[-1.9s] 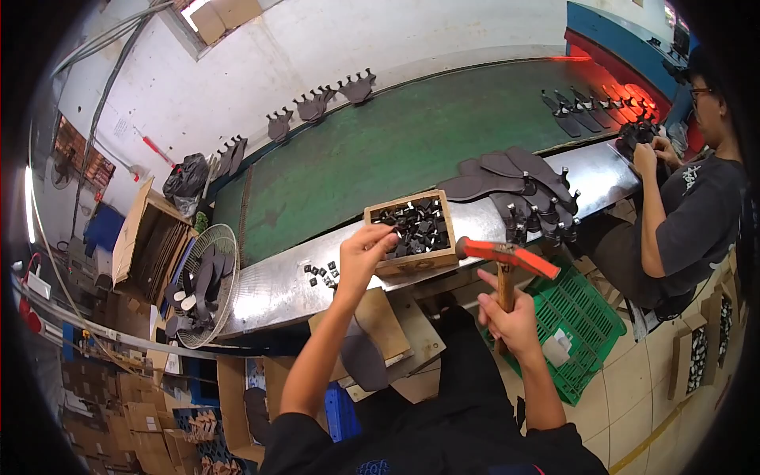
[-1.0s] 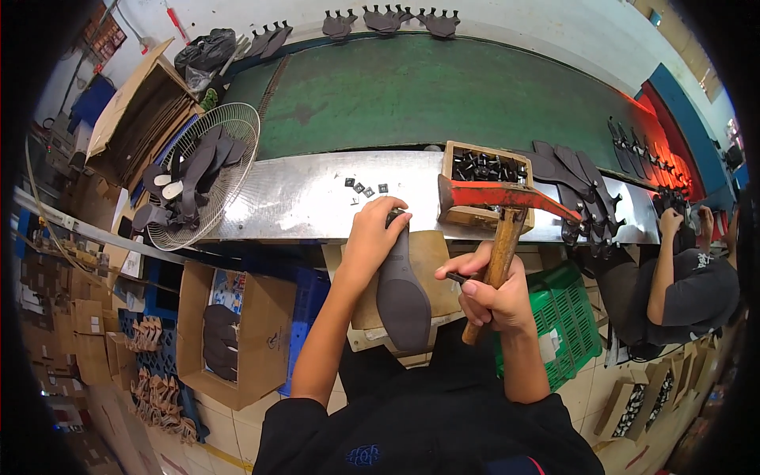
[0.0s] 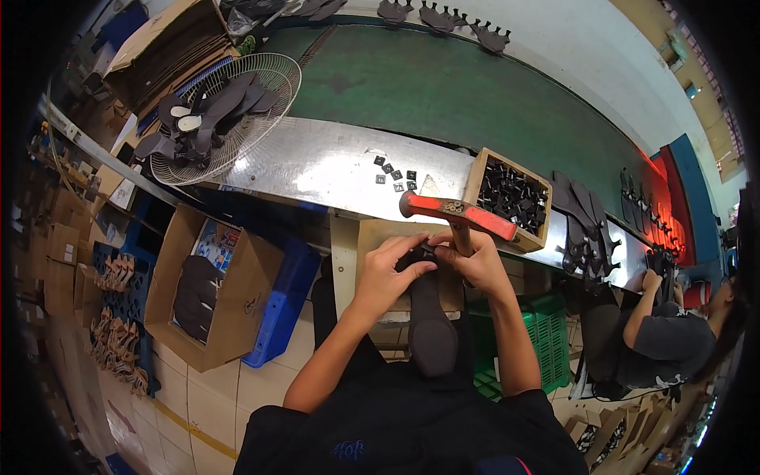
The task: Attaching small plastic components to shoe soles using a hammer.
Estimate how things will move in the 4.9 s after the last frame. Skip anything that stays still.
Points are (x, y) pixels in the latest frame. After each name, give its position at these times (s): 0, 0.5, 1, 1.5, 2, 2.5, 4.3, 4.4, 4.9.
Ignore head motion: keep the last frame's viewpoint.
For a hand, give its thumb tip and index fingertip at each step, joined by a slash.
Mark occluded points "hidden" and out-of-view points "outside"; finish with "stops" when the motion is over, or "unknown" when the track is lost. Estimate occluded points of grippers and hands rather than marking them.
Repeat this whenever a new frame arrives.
red-headed hammer with wooden handle: (461, 235) (458, 235) (481, 240) (458, 272) (463, 272) (507, 272) (426, 288) stops
dark heeled shoe sole: (429, 315) (428, 318) (426, 315) (426, 313) (427, 310) (433, 340) hidden hidden hidden
dark heeled shoe sole: (575, 211) (575, 211) (575, 211) (575, 211) (575, 211) (575, 211) (584, 193) (615, 188) (419, 309)
small black plastic heel tip: (427, 248) (426, 250) (428, 250) (430, 266) (432, 283) (434, 302) hidden hidden hidden
left hand: (431, 264)/(424, 238) (428, 263)/(422, 245) (434, 260)/(431, 246) (430, 257)/(431, 244) (425, 272)/(393, 198) (432, 320)/(436, 307) (330, 158)/(313, 112) (480, 219)/(503, 146) (440, 297)/(436, 259)
right hand: (436, 251)/(433, 240) (440, 246)/(432, 229) (471, 277)/(472, 248) (459, 306)/(474, 265) (463, 311)/(480, 271) (487, 303)/(504, 269) (608, 205)/(615, 202) (606, 214)/(613, 197) (441, 289)/(472, 251)

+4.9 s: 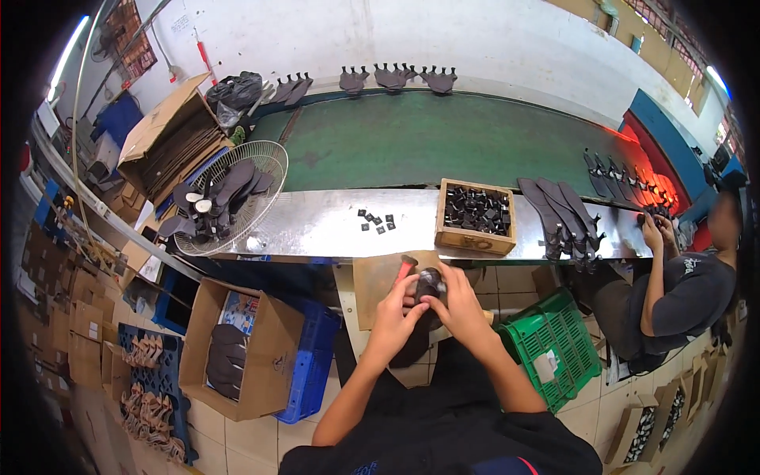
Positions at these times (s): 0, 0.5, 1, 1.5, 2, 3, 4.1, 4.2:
red-headed hammer with wooden handle: (404, 273) (528, 338) (549, 316) (516, 269) (422, 241) (424, 274) (452, 270) (429, 277)
dark heeled shoe sole: (416, 323) (397, 314) (396, 320) (396, 320) (406, 323) (424, 332) (422, 344) (426, 371)
small black plastic heel tip: hidden hidden (465, 202) (470, 275) (398, 254) hidden (407, 301) (414, 321)
left hand: (427, 306)/(416, 277) (378, 259)/(364, 235) (463, 203)/(463, 200) (459, 277)/(459, 266) (398, 266)/(391, 257) (400, 278)/(397, 267) (408, 307)/(407, 291) (415, 332)/(418, 322)
right hand: (428, 300)/(444, 261) (517, 342)/(524, 353) (533, 313)/(526, 321) (481, 278)/(474, 262) (410, 261)/(408, 249) (433, 294)/(430, 258) (444, 289)/(439, 253) (440, 295)/(425, 266)

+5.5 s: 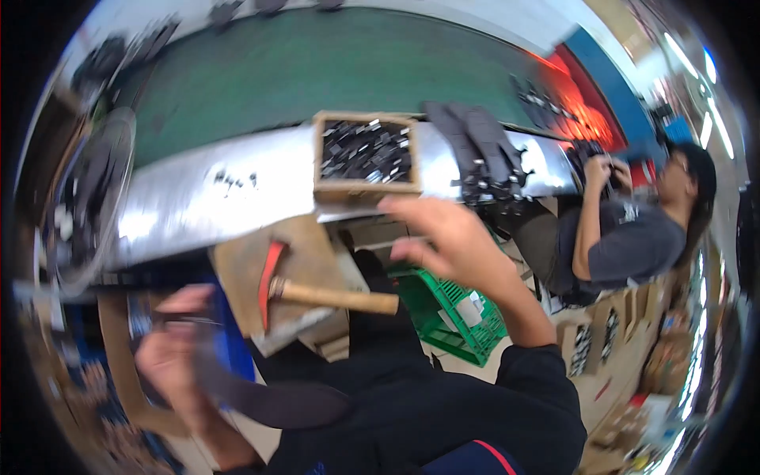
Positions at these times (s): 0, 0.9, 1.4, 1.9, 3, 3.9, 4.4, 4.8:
red-headed hammer with wooden handle: (311, 294) (311, 294) (388, 283) (464, 286) (292, 218) (302, 235) (351, 304) (285, 294)
dark heeled shoe sole: (455, 140) (329, 216) (287, 311) (284, 327) (299, 314) (299, 324) (301, 325) (305, 318)
small black plastic heel tip: hidden hidden hidden hidden (265, 239) (267, 251) (269, 249) (275, 301)
left hand: (169, 330)/(181, 316) (347, 277)/(303, 161) (249, 263)/(226, 236) (346, 153)/(350, 144) (281, 246)/(269, 227) (280, 262)/(274, 245) (288, 275)/(235, 214) (287, 278)/(252, 217)
right hand: (411, 251)/(408, 207) (370, 308)/(350, 315) (392, 307)/(410, 297) (444, 288)/(438, 291) (279, 245)/(277, 231) (303, 284)/(298, 237) (328, 344)/(314, 294) (309, 333)/(293, 294)

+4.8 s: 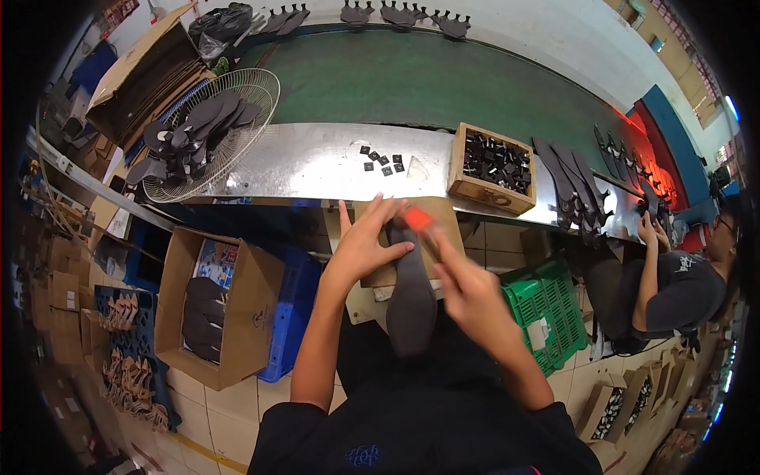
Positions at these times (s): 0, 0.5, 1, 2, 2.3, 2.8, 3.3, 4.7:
red-headed hammer with wooden handle: (433, 241) (433, 254) (477, 267) (477, 267) (477, 267) (536, 304) (557, 279) (431, 190)
dark heeled shoe sole: (411, 291) (430, 388) (450, 408) hidden hidden hidden hidden hidden
dark heeled shoe sole: hidden hidden hidden (601, 171) (447, 249) (413, 272) (414, 273) (414, 285)
small black plastic heel tip: (408, 255) (422, 324) (473, 345) hidden hidden hidden hidden hidden
small black plastic heel tip: hidden hidden hidden hidden hidden hidden (488, 156) (407, 197)
left hand: (407, 250)/(389, 191) (426, 345)/(439, 351) (470, 362)/(478, 381) (523, 184)/(522, 107) (480, 234)/(455, 161) (406, 207)/(385, 173) (487, 160)/(484, 153) (401, 220)/(395, 204)
right hand: (446, 277)/(449, 237) (443, 278)/(429, 253) (490, 342)/(444, 346) (614, 154)/(615, 138) (498, 262)/(542, 185) (522, 313)/(528, 312) (547, 267)/(538, 276) (417, 210)/(413, 189)

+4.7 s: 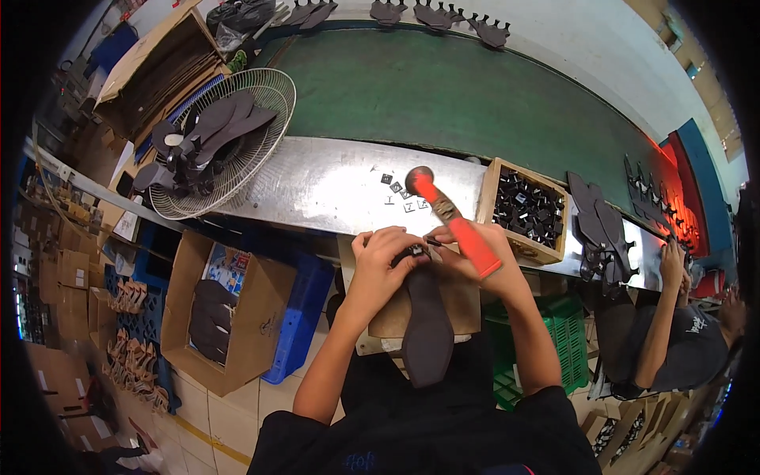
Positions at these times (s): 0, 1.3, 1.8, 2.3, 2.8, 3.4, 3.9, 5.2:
red-headed hammer with wooden handle: (458, 235) (466, 255) (452, 282) (546, 331) (453, 298) (432, 313) (440, 325) (440, 325)
dark heeled shoe sole: (426, 323) (421, 329) (415, 324) (415, 325) (416, 324) (441, 465) outside (523, 403)
small black plastic heel tip: (431, 241) (426, 259) (422, 257) (418, 255) (430, 322) (446, 431) outside (589, 372)
left hand: (422, 262)/(418, 244) (423, 271)/(423, 251) (418, 263)/(421, 247) (425, 286)/(395, 217) (418, 284)/(411, 241) (447, 456)/(445, 449) outside (587, 378)/(595, 364)
right hand: (440, 256)/(439, 232) (451, 283)/(450, 250) (455, 320)/(465, 272) (507, 370)/(544, 330) (454, 341)/(470, 299) (454, 377)/(442, 343) outside (569, 383)/(558, 370)

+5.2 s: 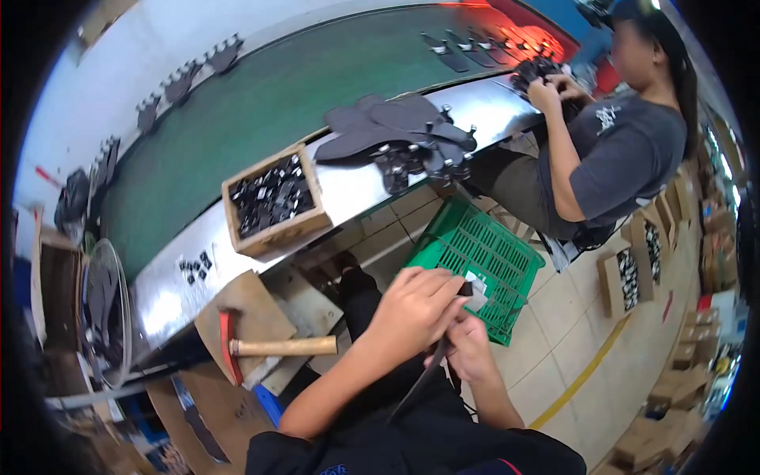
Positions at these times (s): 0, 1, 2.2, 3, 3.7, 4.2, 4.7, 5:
red-headed hammer with wooden handle: (261, 348) (261, 348) (438, 297) (364, 245) (490, 277) (236, 256) (220, 266) (229, 286)
dark heeled shoe sole: (433, 356) (97, 330) hidden hidden hidden hidden hidden hidden
dark heeled shoe sole: (362, 144) (374, 137) (296, 313) (296, 313) (394, 304) (273, 332) (285, 334) (295, 339)
small black plastic heel tip: hidden hidden (193, 264) (321, 291) (447, 287) (216, 290) hidden hidden
left hand: (459, 302)/(457, 281) (83, 344)/(78, 361) (199, 273)/(197, 270) (271, 320)/(254, 305) (376, 320)/(377, 314) (262, 379)/(265, 359) (225, 300)/(216, 288) (230, 305)/(223, 295)
right hand: (449, 317)/(434, 307) (424, 110)/(440, 112) (404, 312)/(417, 316) (325, 289)/(325, 282) (458, 285)/(459, 284) (222, 294)/(224, 283) (213, 292)/(217, 280) (223, 306)/(217, 296)

